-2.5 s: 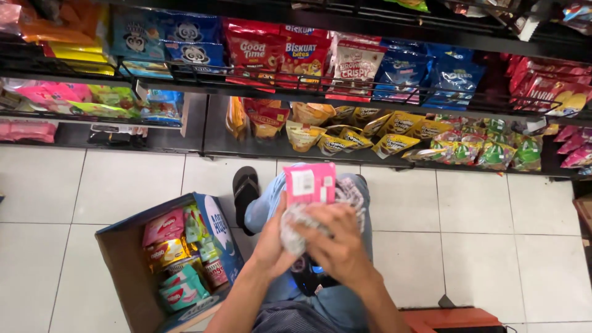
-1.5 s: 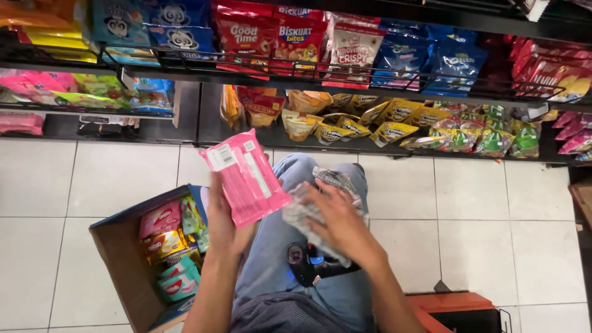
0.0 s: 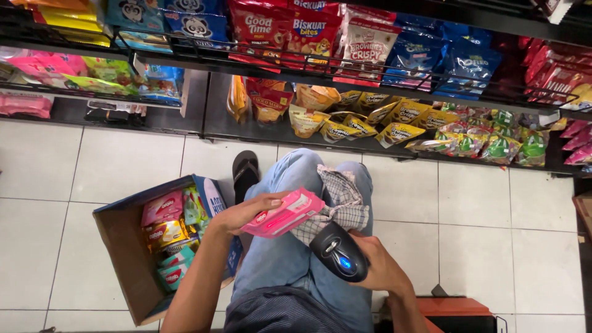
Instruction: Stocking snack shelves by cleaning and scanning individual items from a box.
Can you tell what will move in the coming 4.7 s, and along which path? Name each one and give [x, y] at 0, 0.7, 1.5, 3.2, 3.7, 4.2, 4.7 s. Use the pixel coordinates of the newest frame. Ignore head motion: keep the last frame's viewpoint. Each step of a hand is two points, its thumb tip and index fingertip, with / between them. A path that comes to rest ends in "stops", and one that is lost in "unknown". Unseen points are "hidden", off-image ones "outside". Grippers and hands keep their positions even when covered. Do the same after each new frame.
pink Nabati wafer pack: [283, 213] [299, 190] [386, 204] outside outside outside outside
black handheld barcode scanner: [339, 253] [307, 267] hidden hidden hidden hidden hidden
left hand: [280, 201]/[298, 195] [302, 222]/[287, 150] [387, 234]/[447, 252] unknown
right hand: [342, 272]/[339, 245] [321, 292]/[312, 252] [410, 222]/[412, 167] outside outside outside [400, 191]/[412, 158]

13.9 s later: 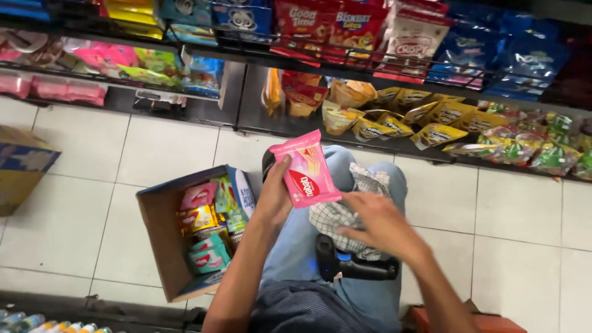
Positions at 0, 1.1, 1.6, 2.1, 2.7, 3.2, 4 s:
pink Nabati wafer pack: [305, 169] [334, 184] [331, 175] [339, 186] [338, 189] [322, 195] [334, 197]
white checkered cloth: [347, 211] [354, 183] [369, 203] [402, 184] [376, 168] [348, 178] [357, 153]
left hand: [286, 155]/[301, 152] [313, 168]/[340, 155] [296, 156]/[334, 148] [323, 182]/[331, 167] [322, 176]/[319, 150] [297, 169]/[333, 159] [311, 168]/[339, 160]
right hand: [335, 229]/[337, 194] [367, 184]/[354, 163] [370, 207]/[358, 198] [408, 193]/[399, 171] [375, 195]/[377, 172] [349, 206]/[338, 179] [355, 188]/[351, 161]

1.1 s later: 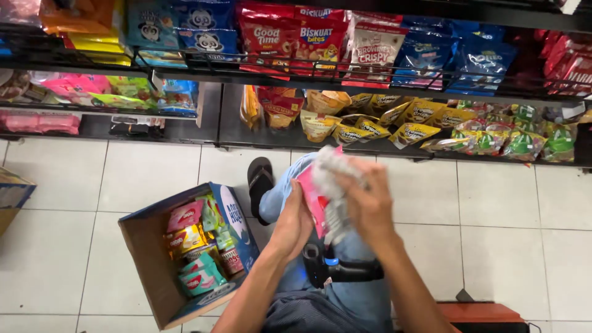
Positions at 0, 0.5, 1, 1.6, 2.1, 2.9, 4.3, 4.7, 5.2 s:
pink Nabati wafer pack: [314, 192] [311, 184] [320, 194] [319, 198] [305, 205] [317, 206] [287, 184] [292, 211] [291, 215]
white checkered cloth: [333, 190] [349, 208] [378, 187] [352, 174] [325, 186] [331, 161] [353, 211] stops
black handheld barcode scanner: [337, 267] [337, 267] [337, 267] [337, 267] [337, 267] [337, 267] [328, 259] [336, 246] [342, 253]
left hand: [293, 179]/[318, 164] [276, 169]/[312, 158] [304, 192]/[312, 176] [303, 186]/[298, 161] [278, 181]/[313, 169] [292, 180]/[318, 169] [253, 155]/[297, 158] [289, 177]/[317, 206] [291, 183]/[316, 211]
right hand: [346, 189]/[331, 171] [352, 212]/[339, 204] [385, 194]/[374, 175] [355, 200]/[354, 178] [331, 212]/[317, 188] [335, 194]/[328, 169] [340, 293]/[340, 248] [342, 275]/[346, 232] [346, 280]/[347, 232]

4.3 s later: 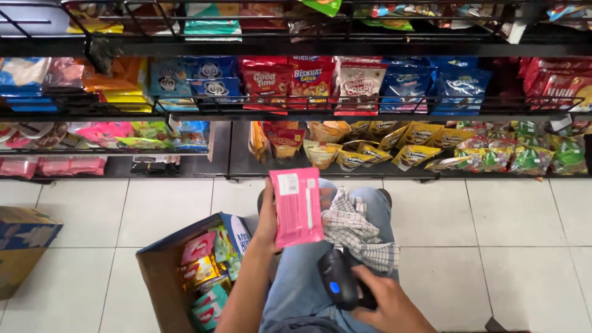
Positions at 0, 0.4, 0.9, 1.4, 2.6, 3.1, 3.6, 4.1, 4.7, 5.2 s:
pink Nabati wafer pack: [297, 206] [304, 232] [302, 236] [298, 227] outside outside outside outside outside outside
black handheld barcode scanner: [342, 280] [349, 266] [355, 273] [342, 281] hidden hidden hidden hidden hidden hidden
left hand: [265, 181]/[305, 182] [299, 200]/[328, 226] [301, 205]/[326, 231] [293, 203]/[317, 220] outside outside outside outside outside outside
right hand: [357, 314]/[353, 268] [356, 294]/[357, 250] [361, 300]/[358, 250] [356, 309]/[349, 268] unknown

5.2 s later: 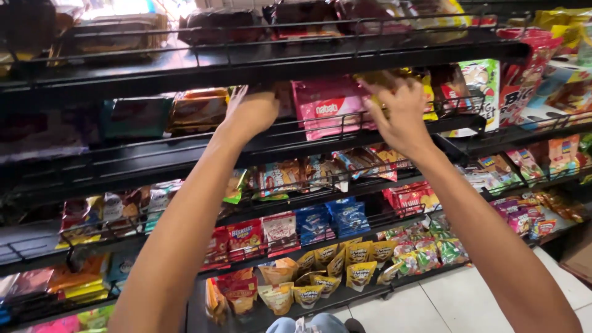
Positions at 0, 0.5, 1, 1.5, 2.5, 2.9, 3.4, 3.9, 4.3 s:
pink Nabati wafer pack: outside outside outside outside outside outside [257, 328] [250, 326] outside
white checkered cloth: [302, 332] [302, 332] outside outside [293, 327] [277, 332] outside outside outside
left hand: [277, 101]/[275, 94] outside outside outside outside outside outside/[269, 328] outside/[261, 319] outside/[263, 329]
right hand: [367, 104]/[368, 87] [298, 311]/[288, 283] outside outside [290, 304]/[290, 296] [280, 315]/[281, 292] outside/[271, 313] stops

